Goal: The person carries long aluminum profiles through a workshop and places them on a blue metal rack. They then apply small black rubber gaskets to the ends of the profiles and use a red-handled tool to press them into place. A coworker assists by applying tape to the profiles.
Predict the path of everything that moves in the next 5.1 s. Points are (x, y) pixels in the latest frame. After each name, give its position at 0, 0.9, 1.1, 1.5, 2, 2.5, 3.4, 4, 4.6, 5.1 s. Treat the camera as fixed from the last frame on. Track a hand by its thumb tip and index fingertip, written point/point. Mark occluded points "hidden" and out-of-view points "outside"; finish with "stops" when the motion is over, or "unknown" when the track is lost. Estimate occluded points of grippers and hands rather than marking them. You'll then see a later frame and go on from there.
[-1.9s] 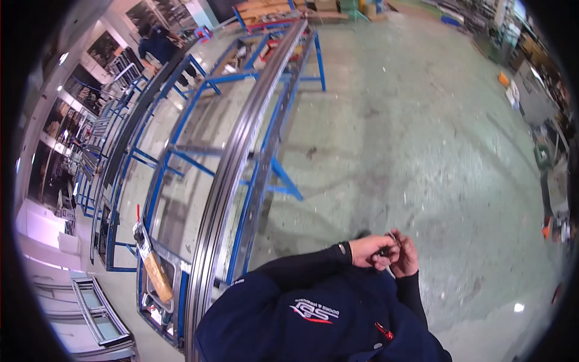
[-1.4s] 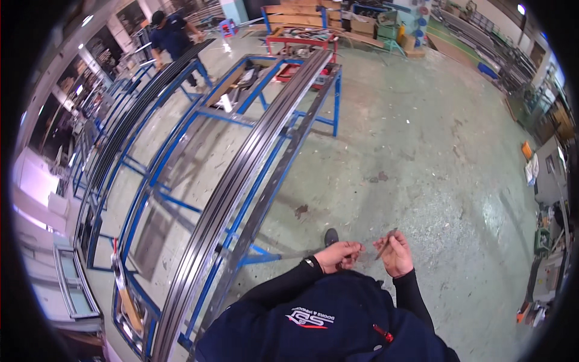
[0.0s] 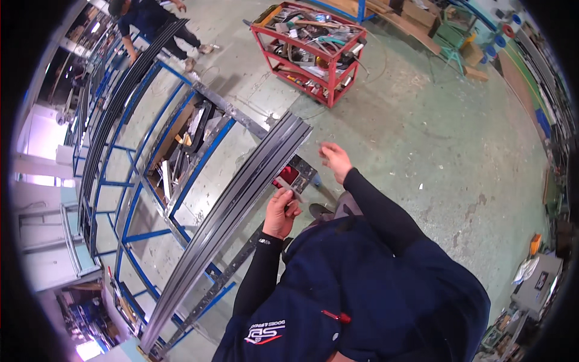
flat metal blade: (289, 188) (285, 188) (284, 187) (280, 192) (295, 153) (297, 149) (299, 153) (301, 153) (289, 162) (303, 104)
small black rubber gasket: hidden hidden hidden hidden hidden hidden (305, 143) (305, 151) (330, 161) (331, 115)
left hand: (289, 192)/(288, 196) (285, 189)/(288, 193) (283, 188)/(286, 193) (282, 193)/(279, 196) (302, 150)/(298, 153) (301, 147)/(298, 153) (303, 148)/(299, 155) (304, 147)/(301, 154) (286, 162)/(293, 161) (304, 106)/(309, 110)
right hand: (325, 149)/(322, 145) (312, 137)/(309, 139) (312, 139)/(310, 140) (315, 134)/(317, 135) (317, 142)/(317, 142) (311, 138)/(314, 138) (313, 153)/(316, 153) (308, 153)/(310, 159) (338, 165)/(340, 168) (327, 126)/(330, 128)

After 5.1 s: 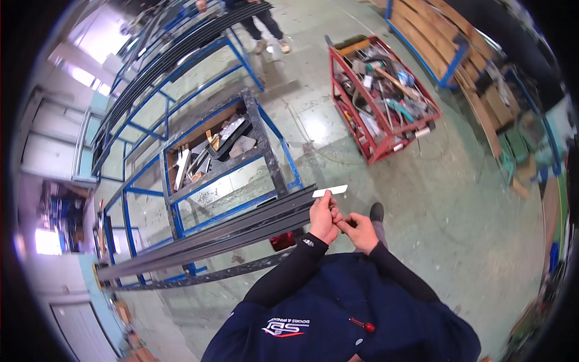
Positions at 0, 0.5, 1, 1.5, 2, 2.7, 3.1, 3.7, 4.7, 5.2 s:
flat metal blade: (330, 191) (425, 168) (393, 102) (319, 45) (279, 22) (251, 8) (238, 8) (261, 1) stops
long dark aluminum profile with white tape: hidden hidden (182, 39) (182, 39) (182, 39) (207, 31) (203, 38) (219, 23) (219, 18) (220, 17)
left hand: (329, 193)/(333, 200) (419, 161)/(416, 167) (372, 109)/(376, 113) (308, 43)/(316, 45) (276, 22)/(278, 22) (248, 8)/(249, 10) (237, 7)/(239, 9) (259, 1)/(260, 3) stops
right hand: (340, 223)/(343, 224) (421, 157)/(420, 171) (403, 107)/(403, 115) (324, 41)/(321, 45) (283, 21)/(282, 24) (274, 5)/(278, 2) (273, 10)/(279, 11) (269, 4)/outside outside outside

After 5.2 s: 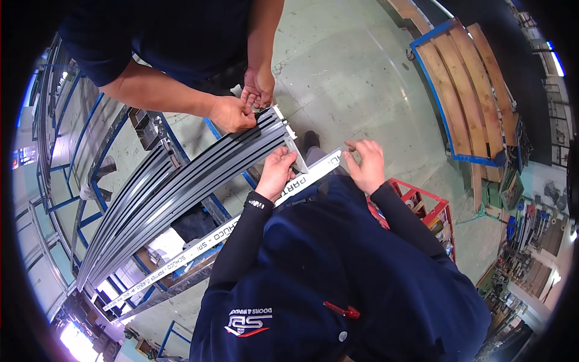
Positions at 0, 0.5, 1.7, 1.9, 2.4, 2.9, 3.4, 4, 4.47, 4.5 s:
flat metal blade: (296, 155) (319, 159) (298, 151) (290, 149) (270, 142) (242, 179) (250, 237) (237, 319) (203, 334) (201, 335)
long dark aluminum profile with white tape: (215, 238) (205, 243) (206, 240) (200, 247) (182, 250) (182, 248) (178, 248) (139, 224) stops
left hand: (296, 152)/(295, 156) (322, 154)/(317, 160) (294, 141)/(302, 148) (284, 139)/(295, 146) (257, 136)/(265, 140) (235, 183)/(245, 178) (243, 241)/(252, 235) (233, 323)/(235, 319) (201, 331)/(201, 328) (199, 332)/(199, 329)
right hand: (345, 155)/(347, 149) (340, 157)/(341, 154) (342, 161)/(340, 158) (303, 168)/(309, 164) (304, 171)/(298, 148) (302, 166)/(296, 142) (293, 170)/(283, 157) (234, 315)/(241, 317) (195, 331)/(198, 332) (191, 332)/(193, 333)

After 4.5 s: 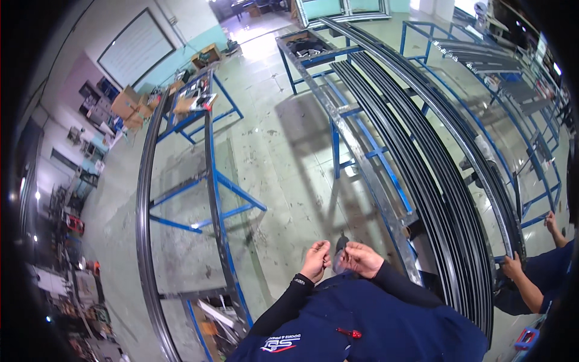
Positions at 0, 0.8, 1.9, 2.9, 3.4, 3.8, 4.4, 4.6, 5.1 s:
flat metal blade: (339, 261) (330, 108) (320, 95) (364, 75) (361, 72) stops
long dark aluminum profile with white tape: (412, 169) (412, 169) (415, 207) (383, 190) (379, 196) (375, 186) (380, 196) (376, 191) (372, 184)
left hand: (327, 243)/(329, 243) (298, 97)/(295, 103) (347, 75)/(357, 75) (334, 72)/(338, 65) (334, 62)/(338, 57) (328, 58)/(329, 57) stops
right hand: (350, 247)/(345, 248) (330, 110)/(329, 109) (325, 99)/(323, 99) (362, 74)/(364, 78) (360, 72)/(361, 76) stops

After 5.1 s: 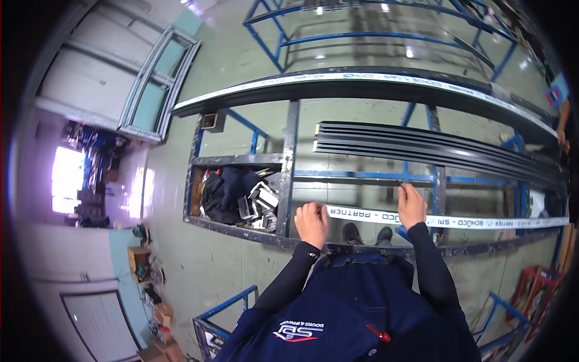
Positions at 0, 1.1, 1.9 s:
left hand: (324, 208)/(319, 207) (326, 210)/(321, 208) (334, 212)/(326, 205)

